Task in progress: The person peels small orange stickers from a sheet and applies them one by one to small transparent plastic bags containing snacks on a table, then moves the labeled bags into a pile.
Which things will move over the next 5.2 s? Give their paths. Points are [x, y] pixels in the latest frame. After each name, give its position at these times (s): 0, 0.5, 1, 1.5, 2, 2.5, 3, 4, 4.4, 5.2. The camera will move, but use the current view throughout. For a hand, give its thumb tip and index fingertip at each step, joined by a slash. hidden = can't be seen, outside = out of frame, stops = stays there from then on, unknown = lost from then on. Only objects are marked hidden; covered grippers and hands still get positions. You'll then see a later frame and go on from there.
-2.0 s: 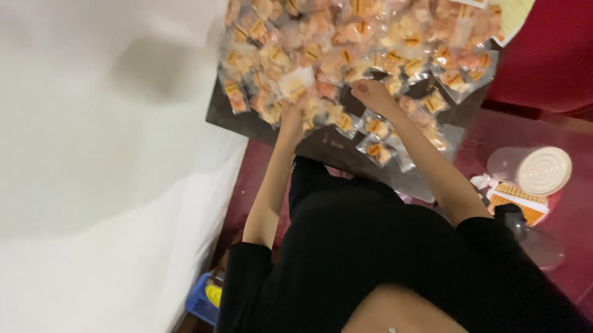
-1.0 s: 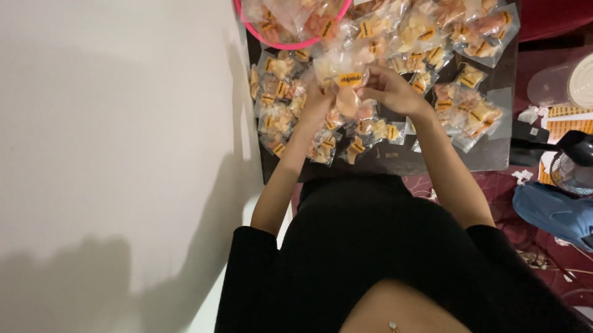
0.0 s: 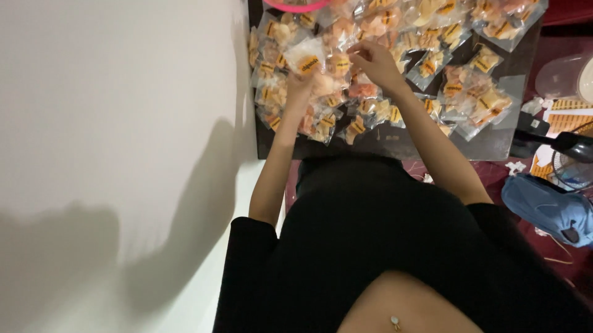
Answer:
bunch of labeled snack bags: [311, 67] [300, 83] [327, 66] [348, 63] [407, 67] [444, 85] [434, 96] [430, 109] [430, 109] [442, 110]
left hand: [319, 66]/[302, 60] [307, 80]/[301, 76] [335, 74]/[329, 68] [351, 67]/[350, 69] [437, 77]/[407, 66] [480, 88]/[429, 81] [447, 99]/[410, 89] [446, 120]/[430, 93] [432, 116]/[430, 93] [449, 99]/[436, 82]
right hand: [351, 54]/[346, 55] [338, 72]/[344, 71] [342, 76]/[349, 74] [362, 83]/[375, 79] [446, 81]/[453, 66] [484, 100]/[482, 76] [482, 105]/[480, 79] [464, 103]/[465, 96] [462, 122]/[463, 106] [480, 95]/[475, 94]

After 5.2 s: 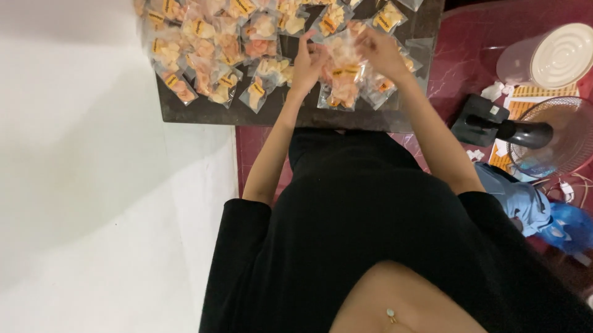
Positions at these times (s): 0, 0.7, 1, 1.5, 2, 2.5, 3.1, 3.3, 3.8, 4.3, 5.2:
clear bag of pinkish chips: hidden hidden hidden hidden hidden [204, 64] [178, 32] [183, 30] [170, 25] outside outside
left hand: [327, 50]/[316, 32] [330, 47]/[328, 32] [331, 39]/[349, 45] [267, 76]/[262, 68] [270, 75]/[264, 65] [205, 68]/[196, 61] [186, 38]/[189, 42] [192, 34]/[199, 26] [160, 14]/[189, 13] outside outside
right hand: [361, 47]/[356, 46] [375, 31]/[375, 21] [325, 60]/[316, 39] [294, 65]/[287, 49] [280, 54]/[273, 54] [206, 62]/[212, 56] [183, 16]/[182, 13] [185, 27]/[183, 23] [177, 5]/outside outside outside

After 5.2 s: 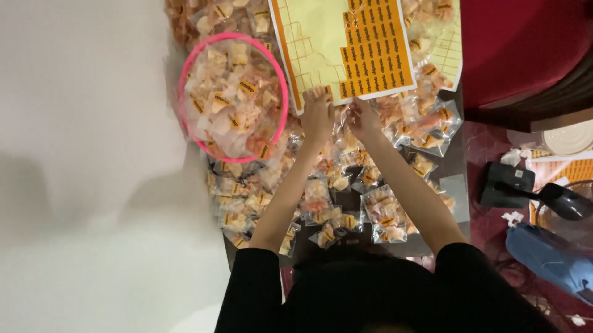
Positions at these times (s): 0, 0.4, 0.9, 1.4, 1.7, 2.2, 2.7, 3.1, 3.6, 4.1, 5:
clear bag of pinkish chips: [318, 104] [328, 108] [345, 140] [349, 143] [348, 138] [349, 146] [348, 141] [352, 143] [344, 135] [337, 179] [304, 258]
sheet of orange stickers: [341, 44] [345, 55] [355, 63] [352, 69] [350, 76] [350, 100] [351, 98] [355, 96] [353, 94] [353, 103] [353, 103]
small orange sticker: hidden hidden hidden hidden hidden hidden hidden [359, 147] [360, 142] [359, 166] [332, 237]
left hand: [334, 105]/[332, 97] [359, 116]/[344, 101] [361, 153]/[365, 139] [364, 158]/[361, 150] [362, 153]/[361, 147] [361, 158]/[362, 152] [358, 158]/[354, 153] [362, 157]/[360, 152] [358, 142]/[357, 142] [353, 171]/[353, 163] [315, 252]/[328, 235]
right hand: [356, 98]/[357, 105] [360, 117]/[358, 115] [364, 147]/[361, 145] [368, 155]/[364, 150] [365, 153]/[359, 151] [364, 154]/[362, 150] [367, 157]/[358, 156] [367, 155]/[358, 153] [364, 157]/[353, 162] [368, 167]/[363, 154] [343, 240]/[341, 236]

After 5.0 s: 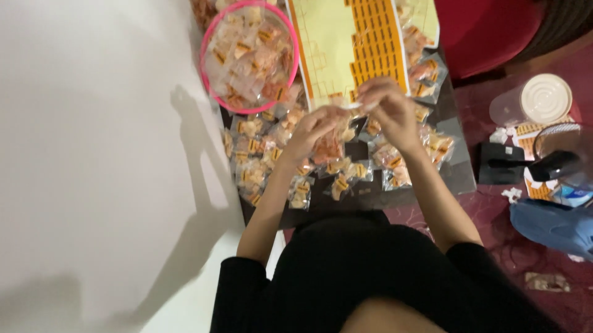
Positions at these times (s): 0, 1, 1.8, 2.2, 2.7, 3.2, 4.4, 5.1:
clear bag of pinkish chips: [329, 137] [279, 142] [321, 139] [371, 135] [396, 138] [418, 142] [427, 139] [426, 148]
small orange sticker: [352, 105] [305, 115] [378, 91] [410, 77] [414, 75] [440, 81] [465, 74] [472, 82]
left hand: [339, 122]/[347, 114] [291, 143]/[261, 111] [339, 146]/[326, 155] [388, 150]/[373, 125] [412, 150]/[398, 119] [433, 151]/[412, 118] [435, 147]/[403, 110] [433, 157]/[432, 130]
right hand: [362, 106]/[359, 103] [297, 155]/[307, 116] [341, 140]/[375, 99] [376, 135]/[413, 75] [400, 127]/[412, 76] [418, 129]/[438, 79] [429, 118]/[466, 71] [428, 123]/[478, 83]

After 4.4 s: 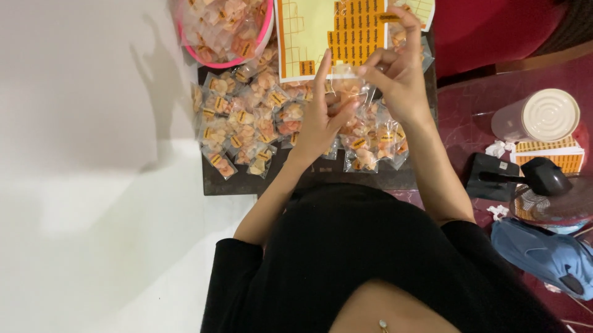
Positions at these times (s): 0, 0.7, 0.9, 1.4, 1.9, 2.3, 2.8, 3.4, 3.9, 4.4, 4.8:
clear bag of pinkish chips: [348, 91] [341, 96] [342, 104] [348, 94] [356, 93] [355, 81] [349, 82] [347, 85] [350, 82] stops
small orange sticker: [389, 18] [387, 21] [369, 28] [412, 13] [409, 9] [421, 30] [382, 67] [347, 91] [348, 89] stops
left hand: [356, 100]/[327, 54] [351, 110]/[347, 76] [358, 121]/[350, 76] [364, 109]/[336, 56] [355, 101]/[359, 76] [355, 99]/[346, 65] [356, 91]/[351, 68] [356, 98]/[343, 67] [359, 96]/[345, 65] [347, 93]/[345, 65] [345, 92]/[346, 66]
right hand: [354, 68]/[390, 14] [347, 69]/[390, 20] [335, 87]/[366, 30] [357, 59]/[415, 9] [365, 53]/[414, 7] [418, 33]/[419, 29] [377, 68]/[385, 61] [353, 85]/[362, 84] stops

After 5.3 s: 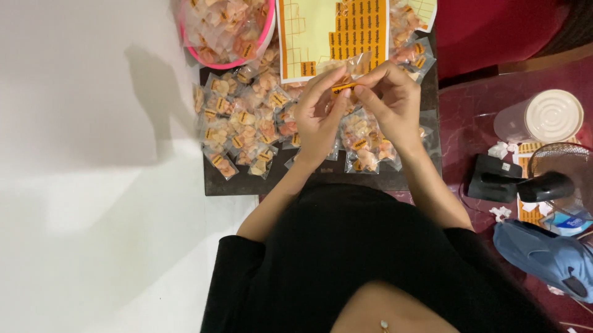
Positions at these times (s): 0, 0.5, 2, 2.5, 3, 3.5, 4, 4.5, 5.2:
clear bag of pinkish chips: [347, 83] [351, 88] [344, 88] [345, 92] [340, 103] [338, 106] [338, 106] [338, 106] hidden
small orange sticker: [345, 87] [350, 91] [340, 84] [343, 89] [338, 98] [337, 99] [337, 99] hidden hidden
left hand: [348, 91]/[343, 65] [354, 93]/[349, 69] [338, 85]/[336, 65] [332, 87]/[336, 70] [327, 93]/[331, 78] [308, 100]/[308, 90] [279, 125]/[292, 109] [272, 152]/[278, 147] [307, 164]/[297, 144]
right hand: [350, 86]/[353, 81] [356, 90]/[365, 78] [346, 84]/[350, 66] [346, 83]/[350, 75] [340, 93]/[343, 88] [345, 93]/[362, 69] [279, 143]/[265, 132] [304, 158]/[308, 143] [307, 149]/[307, 139]

